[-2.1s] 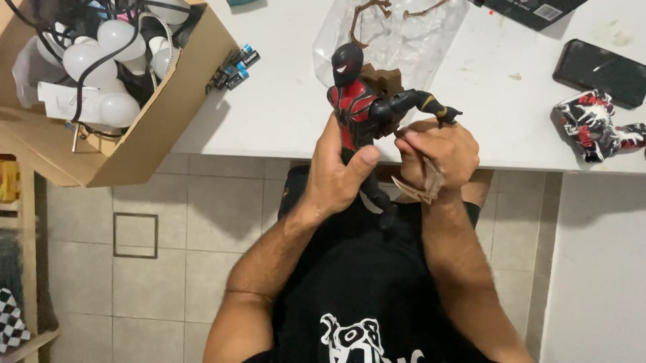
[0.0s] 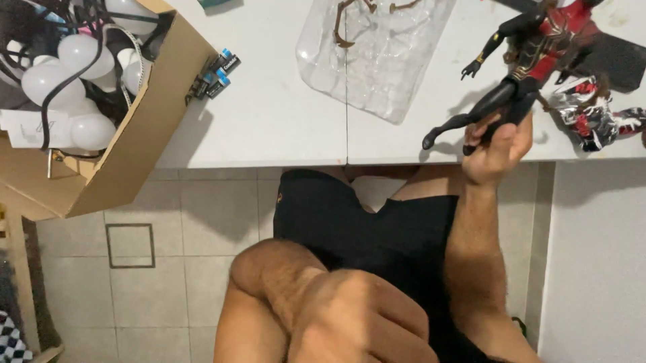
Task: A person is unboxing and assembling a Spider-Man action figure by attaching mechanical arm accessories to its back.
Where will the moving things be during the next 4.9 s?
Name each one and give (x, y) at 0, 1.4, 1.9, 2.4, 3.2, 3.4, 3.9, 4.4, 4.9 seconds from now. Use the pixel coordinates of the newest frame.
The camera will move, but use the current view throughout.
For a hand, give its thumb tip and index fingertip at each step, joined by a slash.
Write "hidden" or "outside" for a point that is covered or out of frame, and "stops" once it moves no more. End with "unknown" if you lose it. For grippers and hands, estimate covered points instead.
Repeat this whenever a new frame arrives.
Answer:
black and red Spider-Man action figure: (545, 50) (519, 58) (508, 54) (507, 56) (504, 51) (487, 64) (537, 103) (540, 121) (540, 136)
bronze mechanical spider arm: (548, 105) (544, 73) (538, 81) (535, 76) (532, 68) (510, 75) hidden hidden hidden
bronze mechanical spider arm: (338, 22) (338, 22) (338, 22) (345, 44) (418, 47) (445, 49) (462, 109) (473, 119) (475, 125)
left hand: outside (478, 79)/(482, 42) (531, 65)/(552, 15) outside unknown
right hand: (511, 127)/(492, 113) (506, 108)/(468, 89) (494, 109)/(471, 104) (497, 106)/(468, 91) (495, 104)/(464, 89) (500, 107)/(459, 84) (528, 148)/(470, 131) (513, 158)/(465, 143) (503, 167)/(460, 153)

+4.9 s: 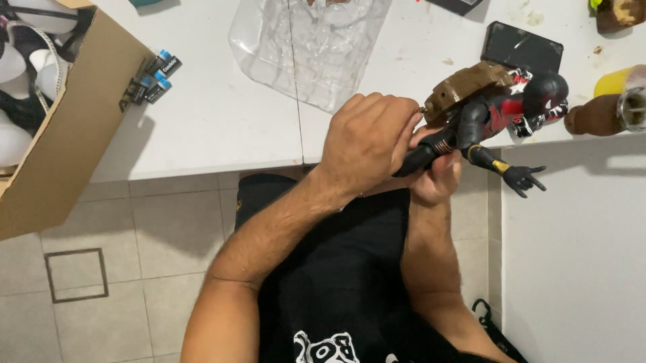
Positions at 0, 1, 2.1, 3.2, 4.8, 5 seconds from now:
black and red Spider-Man action figure: (482, 121) (467, 139) (429, 109) (329, 127) (253, 172) (250, 175)
bronze mechanical spider arm: hidden hidden hidden (407, 125) (337, 199) (329, 221)
bronze mechanical spider arm: (421, 110) (406, 131) (332, 120) (270, 116) (234, 119) (240, 116)
left hand: (417, 117)/(415, 115) (406, 146)/(403, 154) (369, 130)/(364, 110) (323, 166)/(330, 143) (272, 189)/(274, 180) (269, 192)/(270, 186)
right hand: (453, 153)/(414, 143) (429, 173)/(402, 166) (416, 146)/(377, 148) (332, 158)/(342, 138) unknown

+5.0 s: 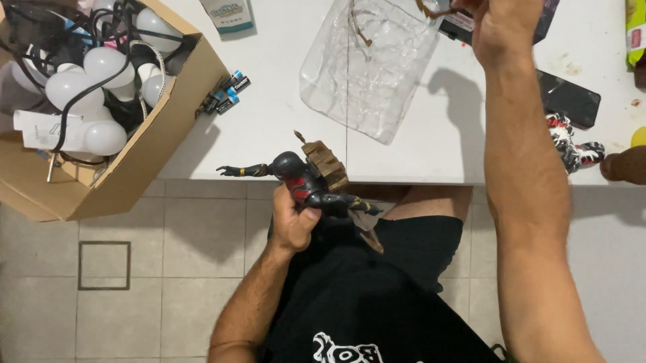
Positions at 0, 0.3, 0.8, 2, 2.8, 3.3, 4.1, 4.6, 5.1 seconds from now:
black and red Spider-Man action figure: (303, 188) (309, 192) (328, 171) (323, 183) (346, 165) (349, 165) (342, 173) (324, 156) (324, 153)
bronze mechanical spider arm: (369, 237) (372, 248) (390, 232) (375, 281) (394, 256) (397, 214) (401, 147) (386, 159) (413, 196)
bronze mechanical spider arm: (300, 136) (315, 135) hidden (370, 134) (331, 128) (308, 124) (288, 117) (293, 110) hidden
bronze mechanical spider arm: hidden (466, 79) (448, 113) (483, 128) (434, 157) (416, 168) (414, 169) (413, 170) (424, 126)
left hand: (319, 205)/(317, 200) (327, 204)/(329, 207) (339, 197)/(339, 192) (336, 211)/(345, 174) (348, 197)/(361, 195) (377, 186)/(362, 166) (370, 180)/(350, 148) (354, 180)/(348, 163) (350, 180)/(357, 176)

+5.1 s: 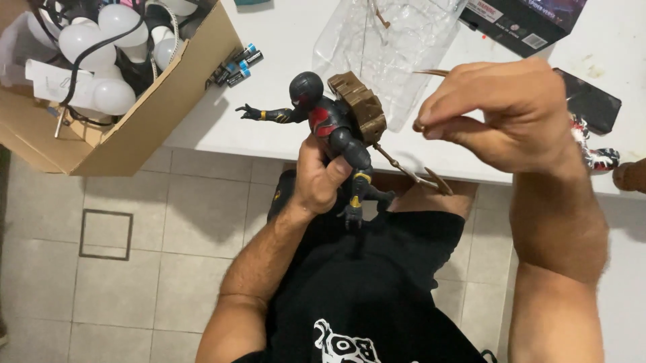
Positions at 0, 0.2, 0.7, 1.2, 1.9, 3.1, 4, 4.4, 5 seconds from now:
black and red Spider-Man action figure: (329, 126) (337, 126) (348, 130) (356, 134) (367, 147) (385, 145) (398, 153) (397, 145) (400, 132)
bronze mechanical spider arm: (416, 176) (422, 184) (434, 185) (451, 194) (466, 202) (493, 224) (490, 234) (481, 227) (487, 209)
bronze mechanical spider arm: (434, 86) (452, 52) (476, 53) (513, 61) (543, 71) (569, 99) (518, 175) (525, 156) (531, 124)
left hand: (353, 155)/(361, 154) (357, 159)/(367, 157) (366, 162)/(372, 147) (376, 167)/(377, 150) (388, 180)/(384, 160) (406, 182)/(408, 183) (413, 183)/(407, 183) (418, 177)/(409, 178) (417, 163)/(415, 167)
right hand: (420, 131)/(426, 123) (411, 137)/(411, 145) (412, 137)/(412, 146) (419, 146)/(419, 151) (424, 161)/(440, 166) (452, 175)/(460, 179) (439, 187)/(423, 86) (437, 165)/(418, 93) (456, 161)/(419, 68)

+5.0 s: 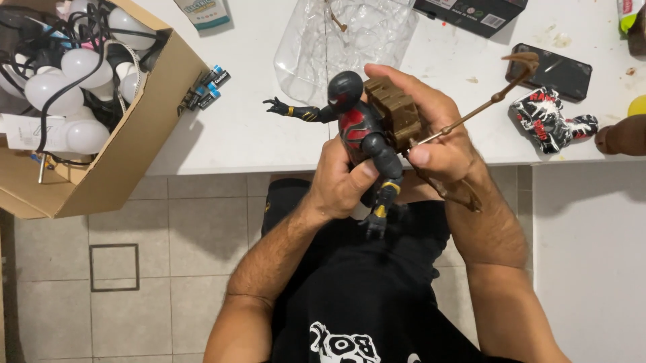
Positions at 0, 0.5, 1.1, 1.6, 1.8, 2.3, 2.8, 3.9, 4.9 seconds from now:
black and red Spider-Man action figure: (360, 131) (368, 140) (341, 102) (481, 136) (518, 105) (487, 145) (512, 146) (510, 164) (491, 143)
bronze mechanical spider arm: (454, 196) (454, 187) (439, 121) hidden hidden hidden hidden hidden hidden
bronze mechanical spider arm: hidden hidden hidden (400, 101) (437, 85) (419, 119) (430, 125) (406, 159) (428, 146)
bronze mechanical spider arm: (482, 106) (476, 87) (409, 51) (539, 46) (563, 27) (551, 59) (560, 58) (510, 53) (471, 90)
bronze mechanical spider arm: (335, 17) (335, 17) (335, 17) (335, 17) (335, 17) (343, 11) (349, 5) (470, 93) hidden
left hand: (381, 159)/(385, 163) (389, 165)/(381, 153) (362, 126)/(373, 119) (434, 176)/(443, 129) (400, 132)/(404, 108) (328, 24)/(345, 29) (341, 8)/(338, 4) (454, 103)/(476, 78) (344, 167)/(349, 169)
right hand: (412, 153)/(369, 66) (432, 152)/(368, 85) (414, 157)/(426, 132) (422, 151)/(427, 133) (471, 141)/(465, 112) (480, 157)/(450, 142) (466, 176)/(462, 147) (445, 191)/(441, 176) (452, 180)/(446, 151)

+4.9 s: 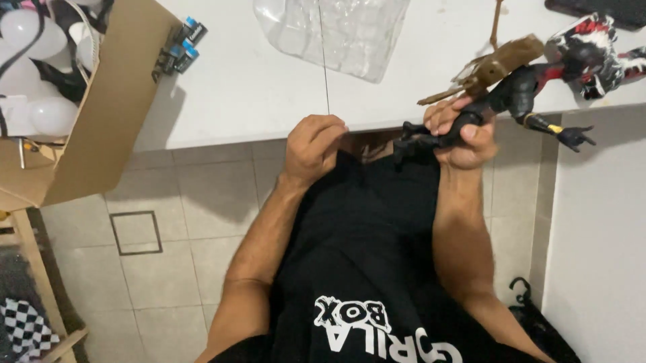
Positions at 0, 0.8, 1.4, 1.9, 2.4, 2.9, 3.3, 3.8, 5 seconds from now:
black and red Spider-Man action figure: (517, 89) (520, 142) (469, 134) (465, 116) (458, 123) (445, 144) (435, 144) (445, 142) (476, 24)
bronze mechanical spider arm: (440, 97) (427, 146) (376, 166) (354, 170) (349, 154) hidden hidden hidden (372, 26)
bronze mechanical spider arm: (497, 20) (509, 52) (428, 23) (419, 11) (432, 5) (443, 9) (442, 6) (434, 11) outside
bronze mechanical spider arm: hidden (376, 167) (317, 109) (329, 50) (376, 18) (359, 24) (307, 59) (318, 59) outside
left hand: (342, 128)/(347, 130) (376, 162)/(380, 157) (393, 134)/(403, 139) (409, 124)/(394, 128) (404, 118)/(403, 119) (402, 123)/(388, 125) (408, 121)/(425, 97) (398, 104)/(413, 103) (404, 107)/(405, 78)
right hand: (467, 135)/(461, 102) (464, 177)/(462, 143) (423, 179)/(414, 153) (417, 170)/(418, 124) (409, 168)/(409, 151) (396, 162)/(398, 161) (402, 158)/(417, 147) (410, 160)/(426, 133) (478, 56)/(426, 53)

